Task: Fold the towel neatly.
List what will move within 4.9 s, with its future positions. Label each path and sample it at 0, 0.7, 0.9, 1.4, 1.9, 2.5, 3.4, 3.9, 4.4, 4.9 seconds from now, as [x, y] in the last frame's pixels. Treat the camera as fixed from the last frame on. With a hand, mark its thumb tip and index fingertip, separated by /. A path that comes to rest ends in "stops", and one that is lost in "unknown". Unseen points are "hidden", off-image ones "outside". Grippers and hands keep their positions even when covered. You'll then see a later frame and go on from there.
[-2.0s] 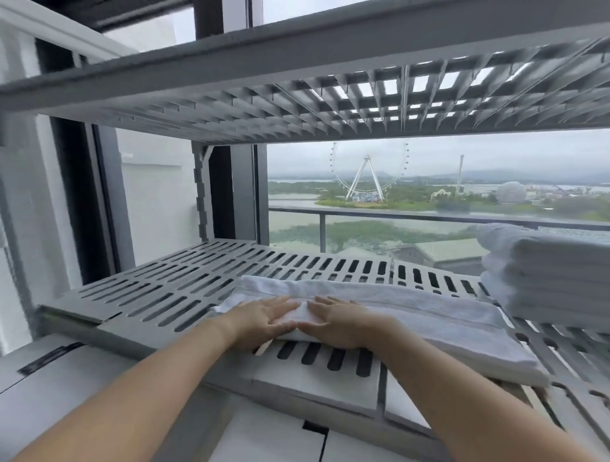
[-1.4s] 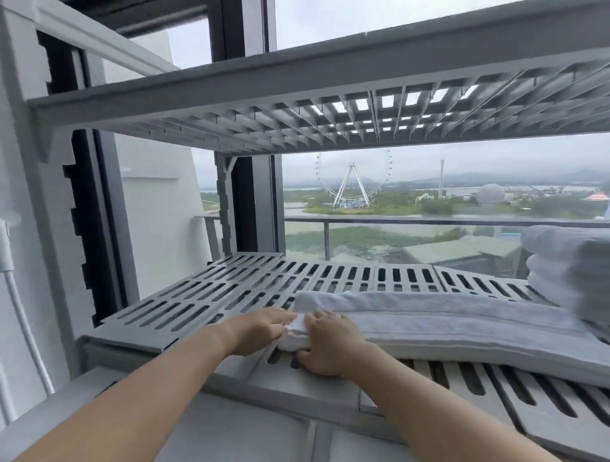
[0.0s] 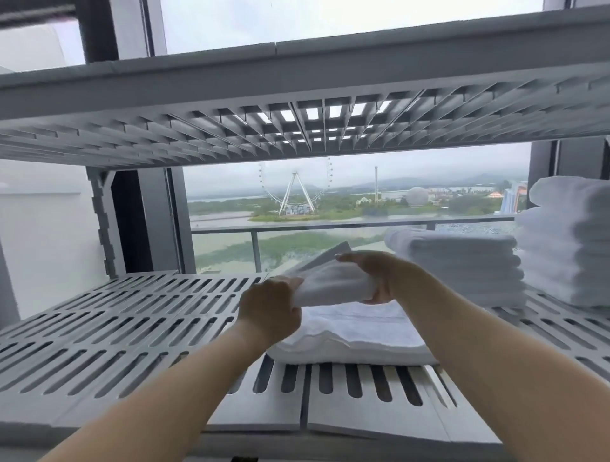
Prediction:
white towel: [341, 314] [337, 320] [336, 321] [342, 324] [342, 331] [345, 320] stops
left hand: [298, 298]/[304, 278] [279, 313]/[286, 291] [278, 313]/[287, 290] [286, 325]/[298, 295] [290, 322]/[315, 301] [325, 332]/[324, 308] [311, 328]/[325, 298] [311, 328]/[321, 300] [313, 331]/[312, 297] [302, 333]/[331, 305]
right hand: [335, 263]/[343, 274] [345, 293]/[344, 265] [346, 338]/[337, 285] [385, 305]/[384, 294] [387, 312]/[369, 308] [385, 331]/[371, 308] [375, 325]/[364, 300] [377, 323]/[359, 296] [370, 349]/[355, 311] [386, 353]/[358, 312]

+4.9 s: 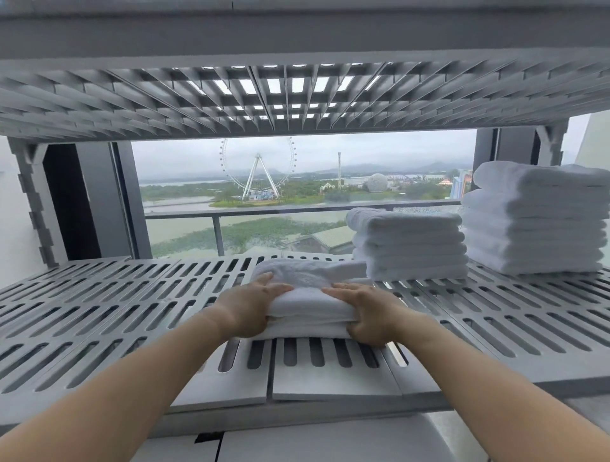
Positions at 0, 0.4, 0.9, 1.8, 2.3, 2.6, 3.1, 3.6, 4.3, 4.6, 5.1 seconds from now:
white towel: [307, 298] [315, 305] [323, 302] [327, 297] [325, 296] [330, 297] [325, 295] [328, 297] [315, 299] [302, 298] [296, 298]
left hand: [266, 311]/[295, 282] [307, 270]/[301, 270] [331, 280]/[327, 271] [387, 310]/[375, 282] [372, 309]/[371, 291] [362, 277]/[351, 289] [377, 308]/[373, 290] [295, 300]/[316, 274] [271, 305]/[276, 272] [273, 309]/[275, 281] [261, 307]/[265, 274]
right hand: [348, 324]/[321, 288] [333, 278]/[321, 269] [375, 269]/[350, 263] [386, 304]/[384, 300] [391, 316]/[391, 317] [394, 318]/[387, 316] [386, 313]/[376, 274] [379, 299]/[377, 287] [351, 319]/[350, 303] [326, 317]/[321, 287] [299, 313]/[303, 285]

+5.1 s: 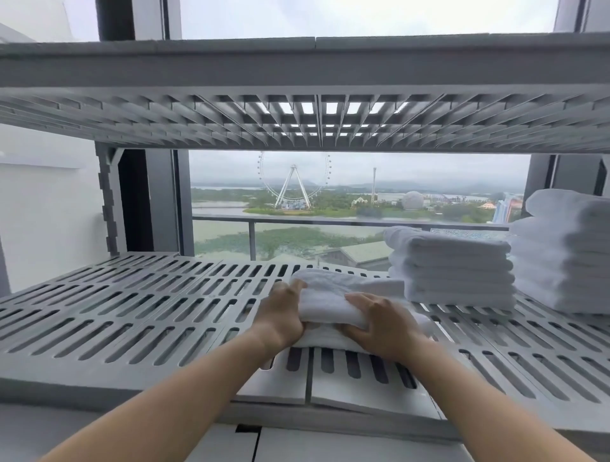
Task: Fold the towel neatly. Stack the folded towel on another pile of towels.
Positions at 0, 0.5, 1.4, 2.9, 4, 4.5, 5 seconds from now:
white towel: [335, 308] [341, 310] [354, 325] [384, 273] [469, 197] [451, 219] [449, 219]
left hand: [302, 313]/[307, 281] [310, 319]/[318, 293] [337, 298]/[341, 287] [361, 274]/[386, 251] [444, 221]/[469, 202] [424, 222]/[438, 206] [410, 223]/[438, 210]
right hand: [338, 323]/[342, 296] [361, 330]/[351, 300] [367, 300]/[370, 291] [408, 286]/[397, 258] [496, 215]/[485, 195] [467, 232]/[459, 210] [489, 228]/[468, 211]

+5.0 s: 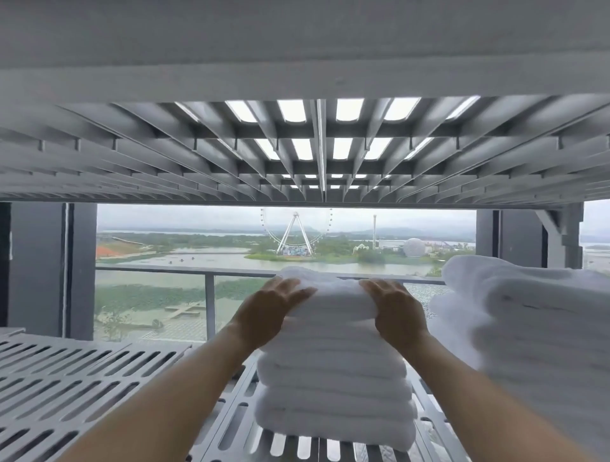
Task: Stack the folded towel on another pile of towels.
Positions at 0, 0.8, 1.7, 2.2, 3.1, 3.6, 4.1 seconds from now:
white towel: [330, 295] [327, 306] [329, 307] [328, 309] [332, 311] [331, 307] [325, 305]
left hand: [273, 301]/[313, 283] [295, 347]/[309, 290] [278, 336]/[308, 292] [289, 365]/[311, 297] [301, 435]/[320, 335] [311, 363]/[305, 300] [293, 319]/[289, 291]
right hand: [386, 310]/[360, 283] [341, 350]/[351, 288] [352, 351]/[356, 307] [344, 381]/[346, 295] [358, 402]/[355, 306] [344, 383]/[351, 307] [355, 307]/[355, 294]

